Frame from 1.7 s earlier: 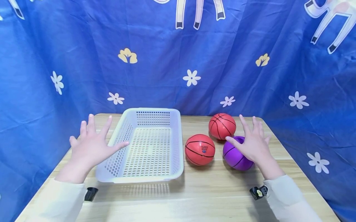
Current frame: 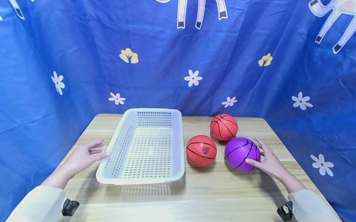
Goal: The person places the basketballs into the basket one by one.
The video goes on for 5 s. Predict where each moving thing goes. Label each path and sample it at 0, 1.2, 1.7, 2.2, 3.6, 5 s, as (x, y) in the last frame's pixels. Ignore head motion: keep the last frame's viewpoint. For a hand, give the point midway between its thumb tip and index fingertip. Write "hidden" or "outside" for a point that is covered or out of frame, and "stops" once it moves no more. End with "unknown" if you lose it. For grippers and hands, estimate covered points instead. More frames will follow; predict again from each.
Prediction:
purple basketball: (243, 155) (242, 155) (245, 135) (229, 121) (167, 111) (148, 129)
right hand: (243, 148) (239, 150) (243, 132) (229, 117) (162, 106) (140, 123)

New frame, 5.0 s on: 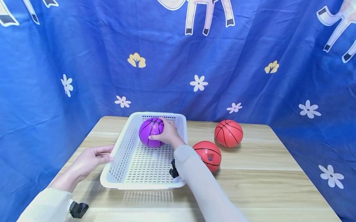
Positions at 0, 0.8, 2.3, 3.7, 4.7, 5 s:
purple basketball: (153, 133) (165, 132) stops
plain red basketball: (229, 133) (229, 133) (229, 133) (229, 133) (231, 124) (229, 117)
right hand: (145, 126) (148, 120) (203, 109) (221, 130) (224, 121) (221, 114)

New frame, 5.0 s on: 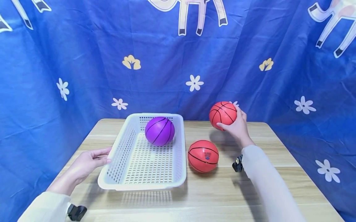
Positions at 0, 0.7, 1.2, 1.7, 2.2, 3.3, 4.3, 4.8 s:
plain red basketball: (224, 116) (201, 108) (178, 110) (153, 120) (137, 139) (132, 164) (140, 164) (140, 164)
right hand: (217, 113) (195, 106) (172, 107) (146, 117) (129, 136) (121, 161) (132, 145) (147, 131)

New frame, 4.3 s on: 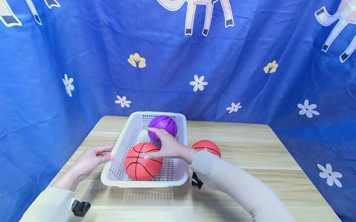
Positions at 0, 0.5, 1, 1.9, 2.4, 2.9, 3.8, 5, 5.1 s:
red basketball with logo: (206, 155) (206, 155) (206, 155) (206, 155) (206, 155) (206, 156) (209, 152) (194, 132) (191, 132)
right hand: (135, 142) (151, 130) (172, 123) (199, 133) (203, 148) (203, 155) (206, 151) (190, 128) (187, 129)

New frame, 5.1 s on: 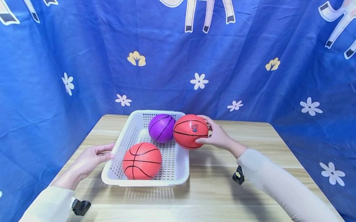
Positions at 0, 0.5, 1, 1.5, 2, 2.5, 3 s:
red basketball with logo: (191, 131) (177, 135) (171, 137) (166, 137) (168, 141) stops
right hand: (187, 128) (173, 131) (164, 133) (161, 134) (163, 140) (166, 144) (168, 133)

